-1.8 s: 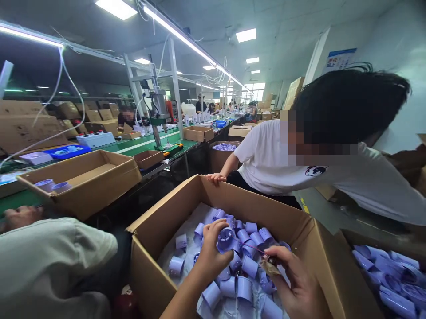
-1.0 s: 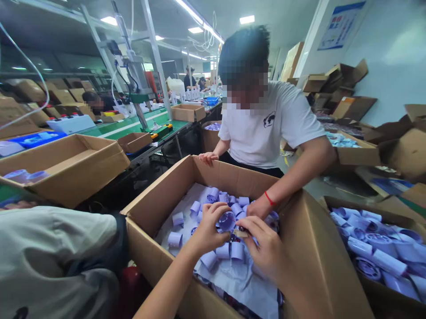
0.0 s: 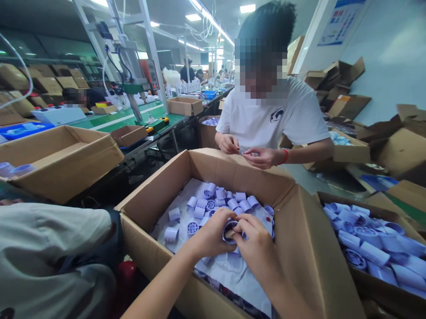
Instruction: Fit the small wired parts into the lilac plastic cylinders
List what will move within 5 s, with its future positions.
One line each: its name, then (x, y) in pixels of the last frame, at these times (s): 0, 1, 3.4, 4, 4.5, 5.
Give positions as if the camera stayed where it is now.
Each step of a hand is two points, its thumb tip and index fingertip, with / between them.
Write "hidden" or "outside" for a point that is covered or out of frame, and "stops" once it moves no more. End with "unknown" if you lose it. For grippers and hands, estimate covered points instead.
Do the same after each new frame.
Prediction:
lilac plastic cylinder: hidden hidden hidden (226, 236) (222, 223) (221, 220)
left hand: (234, 244)/(239, 223) (235, 240)/(244, 227) (202, 197)/(201, 193) (231, 242)/(243, 209) (228, 224)/(237, 198) (229, 227)/(234, 202)
right hand: (239, 230)/(234, 234) (233, 233)/(229, 200) unknown

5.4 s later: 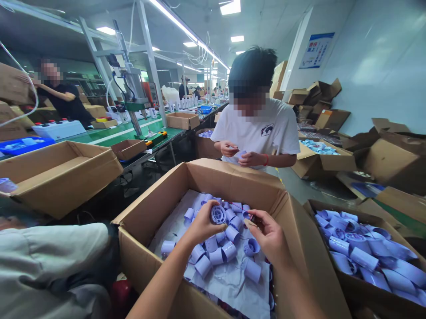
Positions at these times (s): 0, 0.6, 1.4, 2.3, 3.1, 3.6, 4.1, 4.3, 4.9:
small dark wired part: (250, 217) (250, 223) (248, 226) (252, 224) (239, 228) (231, 230) stops
left hand: (224, 226)/(221, 207) (213, 224)/(217, 206) (214, 228)/(221, 209) (223, 221)/(218, 205) (212, 200)/(219, 203) (213, 201)/(219, 204) (220, 206)/(223, 209) stops
right hand: (247, 222)/(245, 213) (247, 225)/(240, 218) (245, 228)/(238, 221) (251, 225)/(245, 219) (243, 230)/(232, 223) (237, 233)/(224, 226) (230, 233)/(223, 225) (231, 232)/(224, 224) (233, 230)/(228, 224)

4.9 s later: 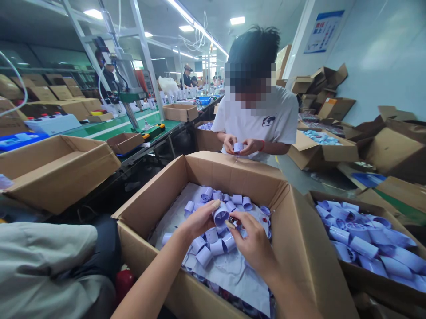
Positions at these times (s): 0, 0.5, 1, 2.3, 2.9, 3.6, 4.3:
lilac plastic cylinder: (221, 214) (222, 216) (222, 215) (225, 216) (227, 219) (227, 219) (232, 216)
left hand: (222, 200)/(224, 207) (224, 202)/(225, 208) (223, 201)/(226, 211) (226, 201)/(224, 209) (229, 203)/(223, 210) (228, 204)/(224, 211) (233, 208)/(234, 211)
right hand: (232, 223)/(228, 217) (232, 223)/(225, 216) (230, 224)/(223, 215) (233, 221)/(228, 216) (235, 224)/(226, 221) (234, 222)/(226, 218) (231, 217)/(233, 208)

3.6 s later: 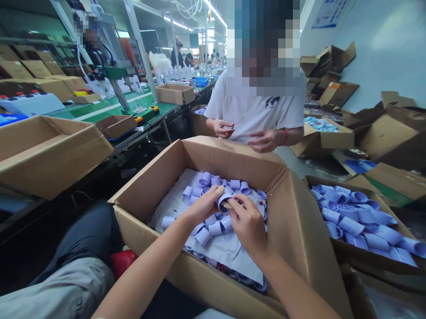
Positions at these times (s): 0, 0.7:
left hand: (227, 187)/(223, 195) (233, 191)/(233, 194)
right hand: (233, 205)/(224, 201) (230, 201)/(232, 192)

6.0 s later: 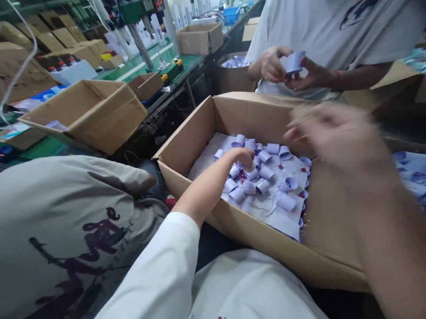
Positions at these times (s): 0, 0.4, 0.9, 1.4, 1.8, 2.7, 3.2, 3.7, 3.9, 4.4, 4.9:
lilac plastic cylinder: hidden hidden hidden hidden hidden (255, 166) (250, 163) (251, 144) (253, 144) (254, 139) (258, 134)
small dark wired part: hidden hidden hidden hidden hidden (286, 153) (288, 155) (298, 147) (299, 146) (302, 141) (297, 145)
left hand: (247, 171)/(252, 164) (241, 157)/(245, 147) (248, 162)/(253, 152) (250, 162)/(255, 153) (252, 152)/(254, 143) (261, 170)/(274, 166) (254, 167)/(263, 161) (252, 157)/(260, 138) (257, 154)/(260, 139) (262, 148)/(260, 133) (254, 121)/(264, 129)
right hand: (277, 129)/(272, 134) (255, 183)/(254, 184) (236, 184)/(238, 182) (231, 183)/(233, 181) (251, 166)/(246, 166) (283, 151)/(281, 148) (281, 152)/(284, 154) (290, 150)/(293, 145) (291, 150)/(293, 144) (296, 144)/(298, 140) (291, 148)/(294, 142)

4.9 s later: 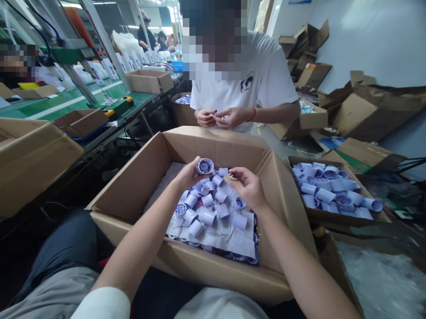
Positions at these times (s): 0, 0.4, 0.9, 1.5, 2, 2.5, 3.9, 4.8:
lilac plastic cylinder: (205, 167) (209, 170) (207, 169) (215, 175) (219, 181) (219, 182) (219, 191) (219, 190)
left hand: (200, 156)/(209, 162) (205, 158)/(214, 166) (204, 155)/(212, 165) (215, 162)/(216, 169) (223, 168)/(224, 178) (221, 170)/(222, 178) (222, 185)/(221, 191) (221, 181)/(219, 186)
right hand: (226, 179)/(228, 173) (218, 185)/(218, 180) (218, 185)/(217, 181) (223, 182)/(219, 177) (223, 183)/(220, 182) (224, 182)/(217, 183) (219, 193)/(221, 192) (224, 190)/(220, 188)

